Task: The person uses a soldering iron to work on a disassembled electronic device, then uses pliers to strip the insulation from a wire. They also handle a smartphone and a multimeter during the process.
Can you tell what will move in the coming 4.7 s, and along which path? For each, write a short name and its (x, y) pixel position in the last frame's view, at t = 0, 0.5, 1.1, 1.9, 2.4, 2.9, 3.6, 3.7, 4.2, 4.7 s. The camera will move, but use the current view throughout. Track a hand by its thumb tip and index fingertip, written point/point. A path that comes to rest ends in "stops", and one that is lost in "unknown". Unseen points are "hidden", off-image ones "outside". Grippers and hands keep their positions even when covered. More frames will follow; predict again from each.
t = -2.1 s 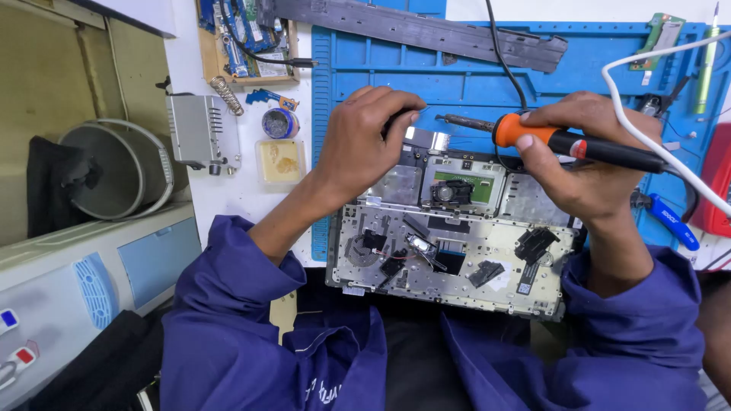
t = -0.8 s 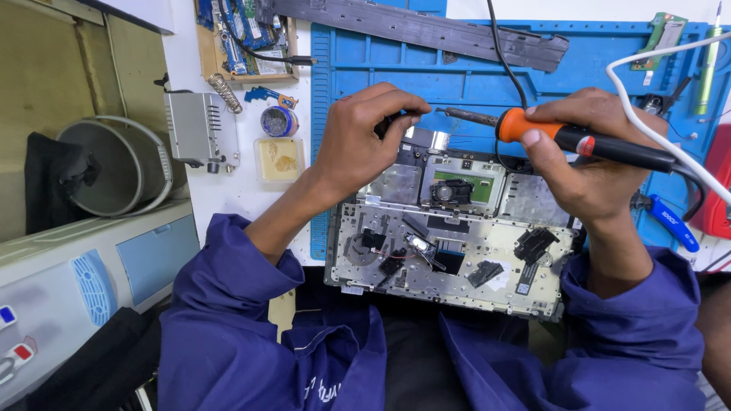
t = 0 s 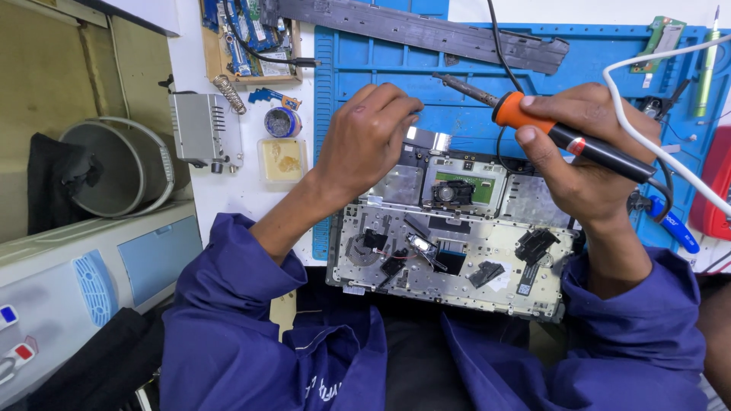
orange and black soldering iron: (537, 122) (540, 133) (539, 138) (526, 134) (532, 135) stops
left hand: (412, 116)/(418, 108) (410, 117)/(426, 83) (404, 115)/(421, 114) (410, 113)/(431, 85) (407, 112)/(433, 85) (408, 114)/(442, 94) (408, 115)/(438, 95) (408, 114)/(438, 94) (380, 113)/(422, 103) (381, 119)/(425, 107)
right hand: (520, 123)/(532, 106) (523, 127)/(531, 113) (520, 131)/(525, 121) (510, 130)/(515, 118) (517, 130)/(521, 120) stops

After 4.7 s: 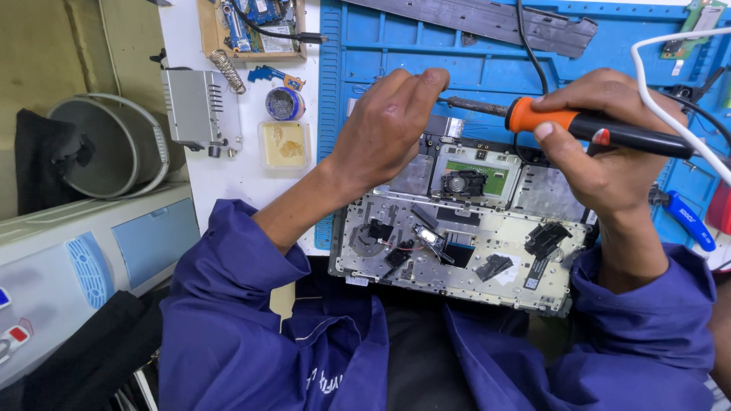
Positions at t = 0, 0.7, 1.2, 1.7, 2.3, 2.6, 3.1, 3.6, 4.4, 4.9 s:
orange and black soldering iron: (555, 121) (554, 119) (558, 120) (558, 118) (558, 118) (556, 119) (562, 115) (564, 114) (574, 99) (414, 168)
left hand: (390, 103)/(439, 91) (388, 108)/(431, 103) (385, 107)/(435, 92) (387, 102)/(434, 92) (385, 106)/(435, 91) (389, 104)/(434, 92) (384, 110)/(432, 94) (388, 104)/(431, 97) (403, 103)/(429, 102) (448, 178)/(434, 190)
right hand: (539, 117)/(544, 106) (537, 113)/(542, 104) (543, 114)/(548, 104) (543, 115)/(547, 105) (544, 113)/(550, 101) (542, 113)/(547, 101) (547, 113)/(549, 99) (550, 112)/(556, 96) (574, 95)/(576, 78) (393, 251)/(369, 211)

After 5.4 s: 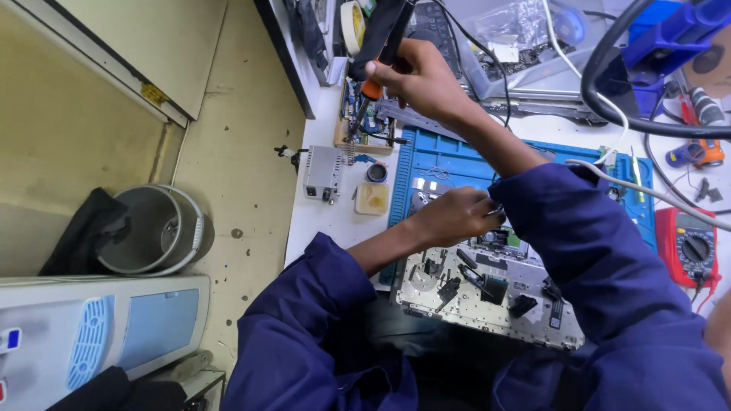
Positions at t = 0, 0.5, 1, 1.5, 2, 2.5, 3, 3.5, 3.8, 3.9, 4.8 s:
orange and black soldering iron: (375, 82) (365, 82) (355, 78) (366, 79) stops
left hand: (487, 213)/(497, 215) (484, 217)/(495, 220) (480, 211)/(489, 217) (486, 213)/(498, 213) (491, 209)/(489, 210) (492, 207)/(488, 208) (501, 197)/(491, 203) (504, 196)/(497, 202) stops
right hand: (366, 67)/(375, 75) (354, 65)/(362, 69) (349, 75)/(357, 24) (380, 93)/(381, 60) (565, 279)/(559, 269) (625, 113)/(640, 100) (622, 115)/(642, 100) (620, 109)/(643, 99) (620, 112)/(643, 99) (622, 113)/(642, 100) (616, 116)/(636, 101)

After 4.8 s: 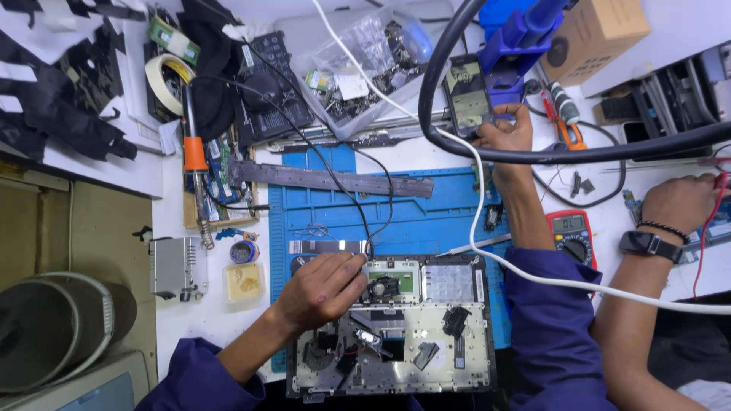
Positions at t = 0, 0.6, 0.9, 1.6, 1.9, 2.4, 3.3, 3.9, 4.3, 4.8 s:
right hand: (480, 129)/(496, 110) (511, 107)/(519, 94) (516, 64)/(504, 58) (492, 75)/(479, 90) (494, 76)/(473, 86) (498, 76)/(478, 86) (516, 76)/(496, 78) (503, 80)/(484, 66) (513, 79)/(492, 69) (508, 84)/(485, 75)

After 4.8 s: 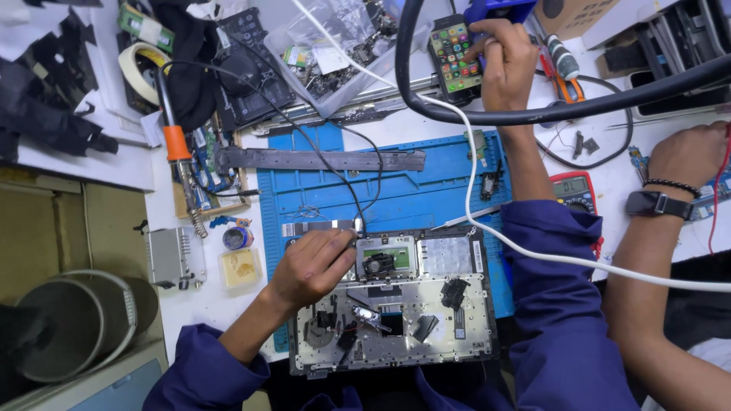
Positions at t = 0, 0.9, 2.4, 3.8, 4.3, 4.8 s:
right hand: (492, 38)/(467, 32) (490, 32)/(467, 11) (477, 57)/(489, 48) (496, 33)/(476, 18) stops

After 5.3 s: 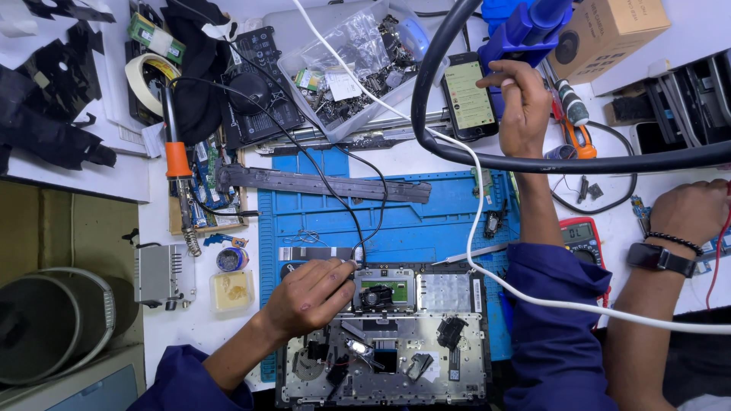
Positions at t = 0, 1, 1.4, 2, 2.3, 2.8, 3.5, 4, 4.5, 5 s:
right hand: (509, 81)/(489, 65) (510, 91)/(488, 67) (510, 89)/(487, 69) (519, 76)/(500, 63) (512, 79)/(495, 58) (490, 86)/(483, 49) (463, 89)/(459, 49) (491, 77)/(489, 37) (480, 82)/(478, 42) (477, 81)/(475, 45)

